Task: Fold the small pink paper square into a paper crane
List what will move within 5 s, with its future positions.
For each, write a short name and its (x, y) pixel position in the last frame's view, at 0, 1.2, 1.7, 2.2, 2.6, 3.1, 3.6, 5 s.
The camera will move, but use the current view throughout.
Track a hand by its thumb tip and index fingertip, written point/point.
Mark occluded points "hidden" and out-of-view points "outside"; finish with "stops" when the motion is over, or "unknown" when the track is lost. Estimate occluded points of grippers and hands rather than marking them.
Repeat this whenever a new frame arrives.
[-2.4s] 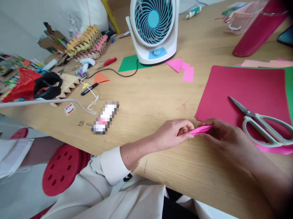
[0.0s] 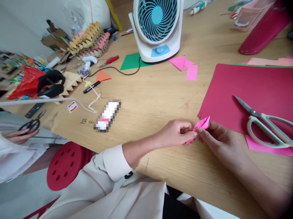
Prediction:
folded pink origami paper: (200, 127) hidden (203, 127) (207, 125) (208, 124) (202, 126) (204, 127) (194, 129)
left hand: (200, 134)/(190, 139) (191, 133)/(191, 138) (199, 139)/(188, 140) (195, 135)/(188, 138) (196, 133)/(187, 138) (205, 136)/(186, 137) (202, 133)/(191, 135) (196, 132)/(186, 134)

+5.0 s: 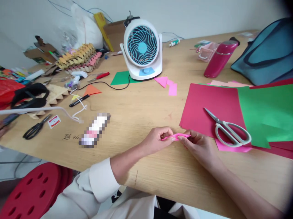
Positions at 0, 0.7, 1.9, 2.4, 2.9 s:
left hand: (178, 140)/(170, 142) (172, 137)/(166, 138) (174, 141)/(169, 142) stops
right hand: (178, 137)/(182, 142) (192, 132)/(192, 140) unknown

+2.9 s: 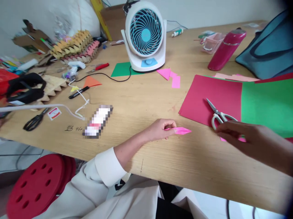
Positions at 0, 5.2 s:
folded pink origami paper: (181, 131) (176, 127)
left hand: (177, 131)/(174, 134) (171, 128)/(169, 131)

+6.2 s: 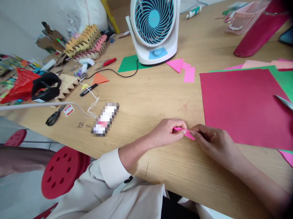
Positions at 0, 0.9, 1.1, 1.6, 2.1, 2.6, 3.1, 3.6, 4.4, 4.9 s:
folded pink origami paper: (187, 133) (189, 137) (189, 138) (189, 133) (187, 129) (189, 130) (189, 128) (187, 133) (189, 132) (187, 129)
left hand: (186, 132)/(184, 137) (194, 132)/(184, 135) (192, 132)/(184, 134) (194, 134)/(188, 133) (190, 128)/(183, 127) (189, 131)/(185, 127) (186, 127)/(185, 125) (190, 131)/(187, 130) (192, 134)/(191, 135) (190, 131)/(186, 131)
right hand: (188, 132)/(192, 140) (187, 141)/(197, 148) (187, 140)/(196, 148) (189, 136)/(197, 146) (187, 137)/(196, 145) (188, 136)/(198, 145) (197, 137)/(195, 128) (195, 137)/(191, 137) (194, 139)/(185, 137) (195, 137)/(188, 136)

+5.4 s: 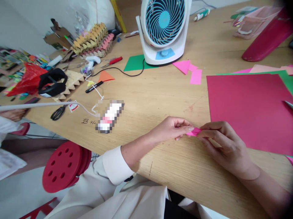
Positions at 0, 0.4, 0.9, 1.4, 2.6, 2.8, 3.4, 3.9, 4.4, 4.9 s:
left hand: (198, 129)/(195, 132) (199, 132)/(194, 138) (198, 133)/(190, 138) (197, 134)/(188, 138) (201, 132)/(190, 135) (204, 132)/(189, 136) (196, 127)/(198, 140) (192, 133)/(191, 139) (195, 133)/(192, 140) (194, 135)/(189, 141)
right hand: (203, 138)/(196, 134) (204, 138)/(195, 133) (202, 139)/(195, 135) (201, 137)/(199, 136) (204, 133)/(203, 128) (203, 136)/(205, 131) (206, 134)/(204, 133) (203, 138)/(195, 136) (203, 139)/(195, 136) (200, 141)/(191, 139)

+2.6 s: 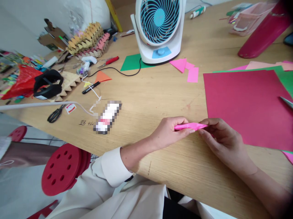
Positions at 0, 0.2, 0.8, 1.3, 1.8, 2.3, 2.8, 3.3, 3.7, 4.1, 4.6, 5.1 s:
folded pink origami paper: (192, 127) (192, 126) (192, 128) (190, 132) (191, 132) (190, 132) (189, 133) (188, 131) (189, 132) (188, 133) (190, 131) (185, 133)
left hand: (198, 130)/(188, 133) (201, 130)/(186, 134) (193, 126)/(196, 138) (189, 131)/(189, 138) (192, 132)/(190, 138) (192, 134)/(187, 140) (196, 134)/(186, 139) (194, 132)/(185, 139) (186, 134)/(185, 139) (192, 134)/(181, 139) (195, 136)/(188, 137) (181, 133)/(180, 137)
right hand: (201, 132)/(201, 126) (201, 134)/(202, 129) (203, 132)/(201, 131) (200, 136)/(193, 134) (200, 138)/(192, 135) (197, 140)/(189, 137) (197, 138)/(191, 136) (195, 139)/(190, 137) (196, 139)/(192, 135) (196, 138)/(194, 137) (197, 134)/(198, 134) (190, 137)/(190, 139)

